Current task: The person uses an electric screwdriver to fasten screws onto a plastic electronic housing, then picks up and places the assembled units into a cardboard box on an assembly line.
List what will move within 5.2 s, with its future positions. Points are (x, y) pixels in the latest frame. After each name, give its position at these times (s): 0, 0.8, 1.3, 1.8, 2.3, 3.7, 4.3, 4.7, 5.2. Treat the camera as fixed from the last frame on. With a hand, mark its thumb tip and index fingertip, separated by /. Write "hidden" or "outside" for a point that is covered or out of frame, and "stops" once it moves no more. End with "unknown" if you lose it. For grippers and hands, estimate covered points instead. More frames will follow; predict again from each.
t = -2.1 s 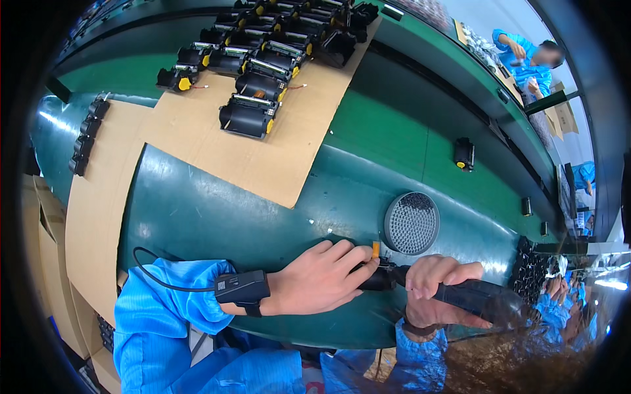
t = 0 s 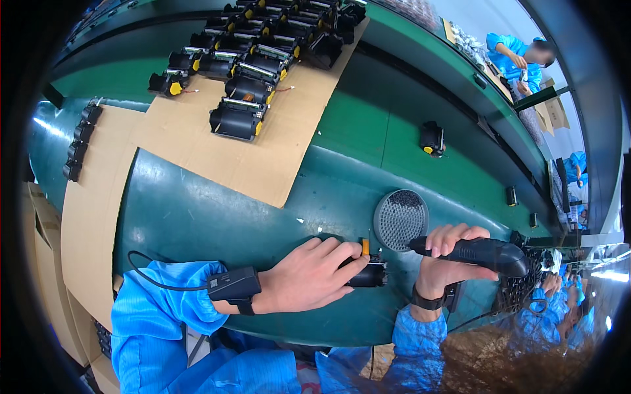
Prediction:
black electric screwdriver: (471, 252) (483, 265) (440, 294) (440, 293) (440, 291) hidden hidden hidden (481, 296)
black plastic housing with yellow gear: (361, 272) (361, 270) (361, 274) hidden hidden (230, 239) (61, 204) (66, 184) (59, 186)
right hand: (498, 283)/(468, 231) (514, 296)/(488, 243) (479, 335)/(438, 279) (474, 331)/(430, 271) (473, 329)/(429, 270) (505, 299)/(485, 260) (504, 301)/(485, 261) (507, 311)/(489, 268) (511, 314)/(486, 276)

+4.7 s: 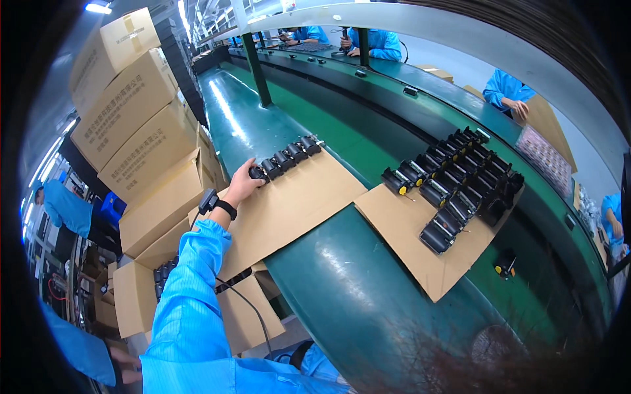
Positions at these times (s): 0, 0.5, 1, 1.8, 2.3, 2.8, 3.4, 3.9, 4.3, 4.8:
black electric screwdriver: hidden outside outside outside (523, 389) (527, 369) (527, 369) outside (506, 392) (503, 390)
black plastic housing with yellow gear: (505, 263) (505, 263) (501, 259) (458, 366) (450, 367) stops
left hand: (262, 181)/(252, 156) (440, 265)/(466, 238) (494, 267)/(499, 254) (438, 368)/(467, 349) (426, 373)/(455, 357) (429, 372)/(459, 357) (427, 373)/(457, 358) (432, 372)/(457, 356) stops

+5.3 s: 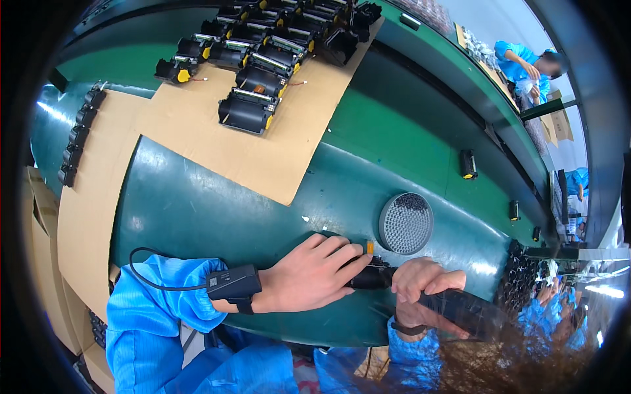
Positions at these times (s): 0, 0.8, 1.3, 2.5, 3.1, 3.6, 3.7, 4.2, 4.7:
black electric screwdriver: (456, 304) (478, 258) (474, 257) (446, 297) (440, 297) (485, 273) hidden hidden hidden
black plastic housing with yellow gear: (365, 273) (365, 273) (363, 273) (362, 275) (363, 274) (296, 263) (230, 235) (163, 226) (64, 196)
left hand: (349, 290)/(367, 255) (347, 287)/(364, 254) (346, 288)/(365, 253) (349, 287)/(359, 250) (350, 285)/(363, 248) (292, 278)/(306, 241) (243, 262)/(250, 229) (169, 244)/(147, 187) (71, 199)/(55, 185)
right hand: (466, 342)/(437, 285) (506, 286)/(480, 238) (501, 285)/(472, 239) (472, 336)/(433, 278) (464, 343)/(429, 282) (518, 288)/(497, 257) (513, 281)/(491, 257) stops

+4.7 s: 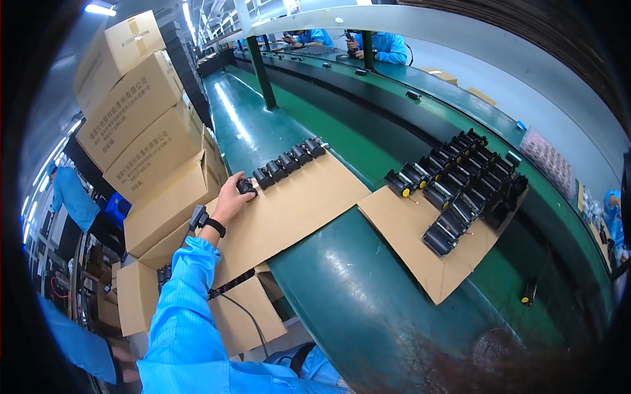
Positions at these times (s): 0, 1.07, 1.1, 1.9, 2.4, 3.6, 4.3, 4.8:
black electric screwdriver: hidden outside outside outside (528, 382) outside outside outside
black plastic housing with yellow gear: (528, 292) (522, 287) (522, 289) (453, 371) (455, 368) stops
left hand: (251, 194)/(241, 171) (510, 277)/(530, 282) (509, 277)/(528, 283) (426, 379)/(457, 364) stops

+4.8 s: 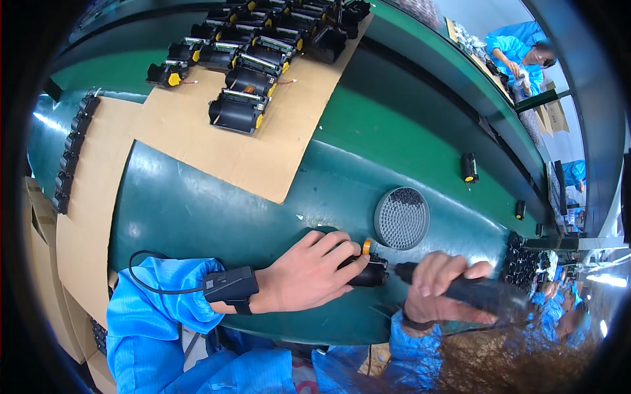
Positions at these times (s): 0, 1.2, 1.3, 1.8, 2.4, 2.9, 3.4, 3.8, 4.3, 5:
black electric screwdriver: (465, 290) (481, 277) (476, 282) (446, 290) (441, 292) (436, 295) (444, 268) (453, 272) (448, 285) (437, 304)
left hand: (345, 286)/(363, 258) (348, 286)/(362, 249) (348, 286)/(360, 248) (347, 286)/(356, 246) (348, 286)/(357, 245) (346, 287)/(357, 246) (345, 283)/(354, 250) (344, 286)/(354, 252) (343, 283)/(354, 251) (346, 283)/(359, 252)
right hand: (493, 323)/(467, 270) (512, 305)/(487, 257) (512, 311)/(486, 264) (475, 327)/(438, 271) (462, 332)/(425, 270) (450, 336)/(412, 272) (488, 299)/(410, 228) (495, 304)/(400, 241) (506, 318)/(402, 227) (395, 285)/(381, 269)

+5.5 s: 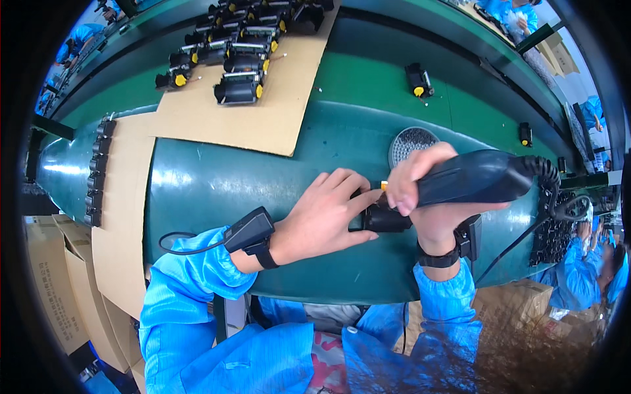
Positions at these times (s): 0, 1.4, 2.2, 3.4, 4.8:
black electric screwdriver: (465, 180) hidden hidden (511, 184) (507, 182)
black plastic housing with yellow gear: (385, 214) (94, 259) (89, 229) (89, 235) (89, 235)
black plastic housing with yellow gear: (419, 80) (419, 80) (419, 80) (377, 146) (387, 221)
left hand: (368, 233)/(378, 193) (101, 257)/(80, 247) (97, 224)/(74, 215) (367, 177)/(376, 125) (373, 244)/(389, 207)
right hand: (518, 204)/(410, 182) (544, 193)/(509, 166) (541, 202)/(508, 166) (536, 205)/(493, 160) (540, 216)/(494, 160)

